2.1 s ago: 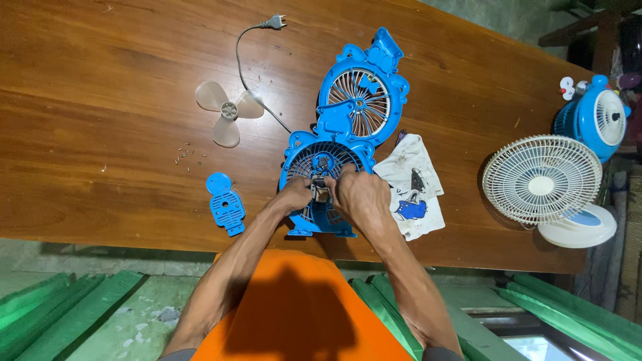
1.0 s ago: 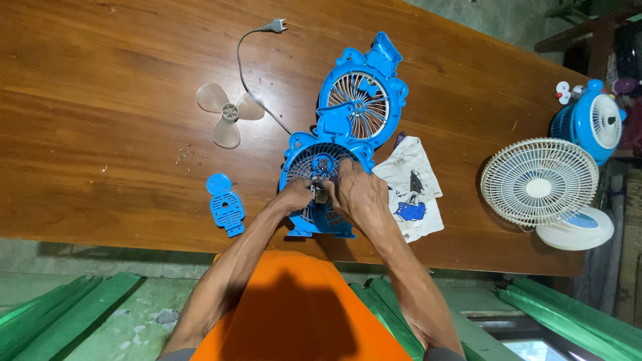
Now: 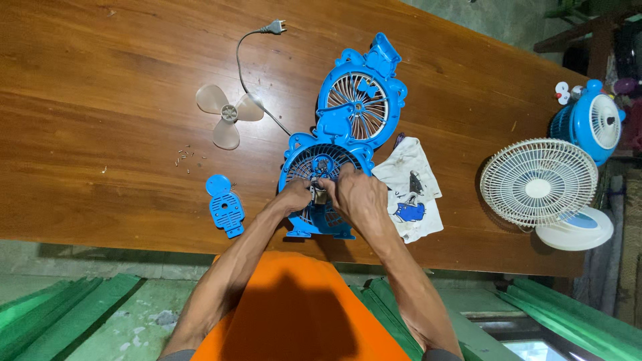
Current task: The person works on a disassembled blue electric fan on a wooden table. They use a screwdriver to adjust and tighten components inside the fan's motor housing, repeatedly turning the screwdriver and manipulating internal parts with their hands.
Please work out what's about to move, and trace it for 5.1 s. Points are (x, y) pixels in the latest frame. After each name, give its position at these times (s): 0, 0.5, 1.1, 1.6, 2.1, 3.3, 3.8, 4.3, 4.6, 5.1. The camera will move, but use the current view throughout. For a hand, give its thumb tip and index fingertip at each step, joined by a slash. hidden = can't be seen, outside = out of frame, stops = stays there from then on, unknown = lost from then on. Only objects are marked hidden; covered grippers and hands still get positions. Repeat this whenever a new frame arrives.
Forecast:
left hand: (308, 194)/(320, 190) (302, 195)/(311, 183) (310, 195)/(315, 186) (319, 195)/(311, 174) (312, 195)/(318, 181) (312, 196)/(318, 181) (308, 196)/(314, 180) (312, 194)/(317, 178) (313, 196)/(321, 184) (312, 194)/(315, 176)
right hand: (322, 180)/(349, 184) (327, 179)/(348, 181) (327, 179)/(348, 180) (354, 182)/(364, 180) (367, 186)/(376, 185) (353, 189)/(367, 184) (351, 187)/(375, 192) (354, 186)/(374, 192) (354, 184)/(377, 191) (352, 186)/(369, 180)

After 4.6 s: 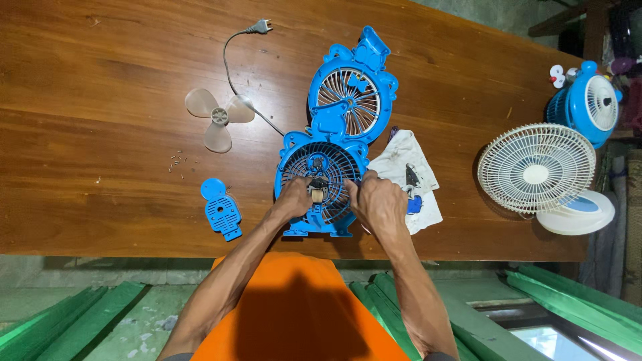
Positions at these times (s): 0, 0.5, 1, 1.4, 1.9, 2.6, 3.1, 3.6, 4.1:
purple-handled screwdriver: (351, 185) (347, 185) (351, 185) (350, 187) (354, 187) (355, 188) (344, 188) (337, 188) hidden
left hand: (309, 196)/(316, 184) (308, 195)/(310, 177) (304, 195)/(310, 179) (309, 194)/(316, 182) (309, 196)/(312, 181) (307, 192)/(302, 171) (297, 192)/(302, 171) (297, 191)/(302, 172) (318, 194)/(303, 173)
right hand: (348, 184)/(371, 189) (345, 186)/(362, 179) (346, 182)/(371, 191) (344, 187)/(362, 178) (349, 178)/(373, 187) (353, 189)/(364, 187) (341, 191)/(355, 186) (337, 189)/(342, 182) (328, 194)/(339, 182)

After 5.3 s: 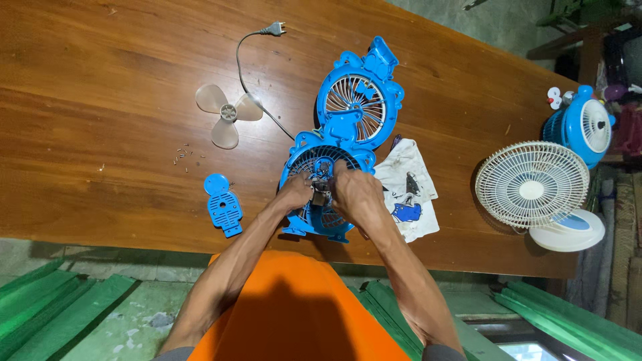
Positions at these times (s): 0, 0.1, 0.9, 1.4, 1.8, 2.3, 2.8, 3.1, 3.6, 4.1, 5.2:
blue rear fan housing with motor: (325, 185) (325, 184) (328, 182) (331, 179) (337, 179) (343, 182) (348, 184) (349, 183) (348, 184) (334, 188) (326, 187)
left hand: (308, 189)/(310, 171) (314, 190)/(308, 173) (326, 187)/(328, 180) (329, 187)/(330, 174) (302, 155)/(282, 133) (312, 168)/(308, 164) (318, 177)/(312, 173) (320, 179)/(315, 173) (316, 183)/(312, 176) (297, 186)/(293, 182) (290, 184)/(283, 181)
right hand: (335, 188)/(342, 176) (330, 181)/(346, 179) (406, 195)/(399, 199) (374, 204)/(376, 204) (360, 193)/(364, 189) (340, 186)/(339, 196) (341, 189)/(341, 197) (343, 186)/(337, 200) (339, 190)/(340, 201) (329, 195)/(325, 205) (323, 193)/(317, 196)

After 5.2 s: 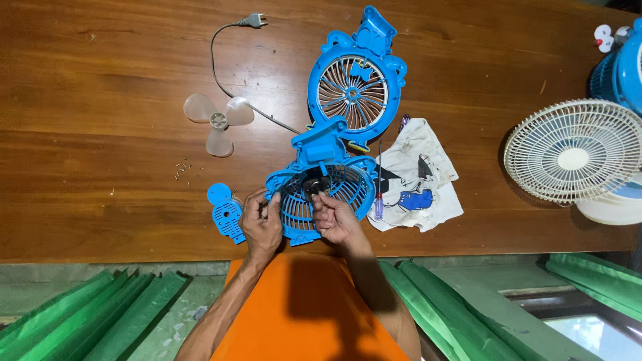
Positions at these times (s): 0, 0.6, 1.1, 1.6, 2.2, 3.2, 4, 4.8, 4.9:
blue rear fan housing with motor: (321, 191) (321, 189) (321, 189) (317, 171) (314, 175) stops
purple-handled screwdriver: (379, 190) (379, 190) (379, 190) (385, 192) (392, 202) (274, 229) (233, 232) (233, 232) (224, 236)
left hand: (277, 196)/(270, 193) (276, 196)/(271, 192) (276, 194)/(272, 191) (271, 159)/(268, 161) (280, 177)/(264, 160) (321, 184)/(305, 175) (311, 202)/(305, 190) stops
right hand: (323, 193)/(316, 198) (326, 194)/(316, 199) (326, 188)/(323, 203) (380, 198)/(389, 196) (406, 196)/(414, 193) (346, 200)/(363, 187) (322, 196)/(332, 178) (322, 196)/(331, 176) (320, 199)/(325, 179)

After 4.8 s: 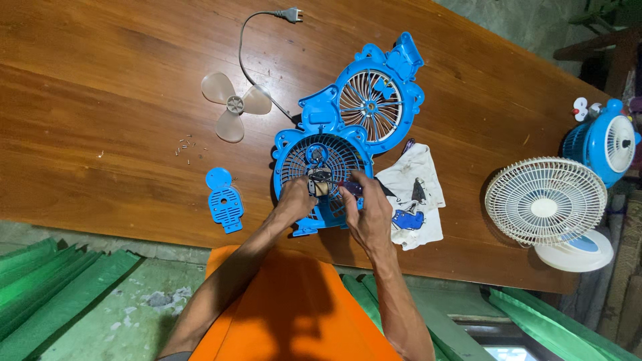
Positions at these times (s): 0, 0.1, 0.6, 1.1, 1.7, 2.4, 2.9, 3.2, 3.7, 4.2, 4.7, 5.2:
purple-handled screwdriver: (342, 185) (339, 184) (327, 183) (327, 182) (326, 181) (328, 180) (330, 180) (330, 181) (331, 180) (334, 179) (369, 186) (366, 185)
left hand: (314, 200)/(306, 184) (314, 200)/(308, 187) (317, 193)/(308, 184) (313, 188)/(305, 182) (314, 189)/(306, 182) (316, 189)/(305, 182) (313, 188)/(305, 175) (320, 188)/(306, 181) (319, 191)/(306, 181) (319, 189)/(305, 184) (321, 191)/(312, 169) (321, 190)/(313, 170)
right hand: (342, 189)/(355, 171) (339, 191)/(350, 172) (326, 190)/(339, 188) (323, 184)/(339, 181) (321, 184)/(338, 187) (322, 182)/(343, 184) (324, 181)/(344, 186) (325, 180)/(344, 183) (322, 178)/(340, 185) (322, 175)/(339, 180) (367, 182)/(380, 181) (363, 183)/(375, 182)

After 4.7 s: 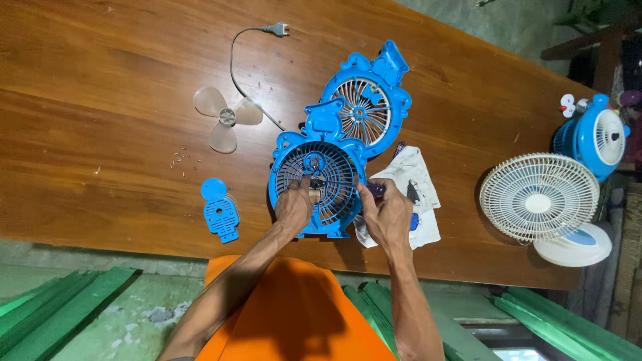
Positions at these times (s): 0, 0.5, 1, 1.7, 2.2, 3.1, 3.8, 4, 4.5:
purple-handled screwdriver: (362, 188) (359, 187) (359, 187) (355, 187) (349, 188) (344, 187) (350, 184) (351, 185) (339, 185)
left hand: (317, 198)/(307, 177) (317, 197)/(308, 177) (319, 197)/(306, 177) (320, 197)/(306, 178) (316, 200)/(307, 176) (317, 200)/(308, 176) (316, 199)/(306, 177) (312, 200)/(299, 170) (300, 195)/(300, 178)
right hand: (360, 184)/(372, 183) (356, 185)/(367, 184) (357, 184)/(367, 184) (353, 189)/(362, 185) (345, 187)/(363, 185) (341, 191)/(358, 187) (348, 184)/(359, 184) (347, 185)/(359, 183) (338, 189)/(346, 180)

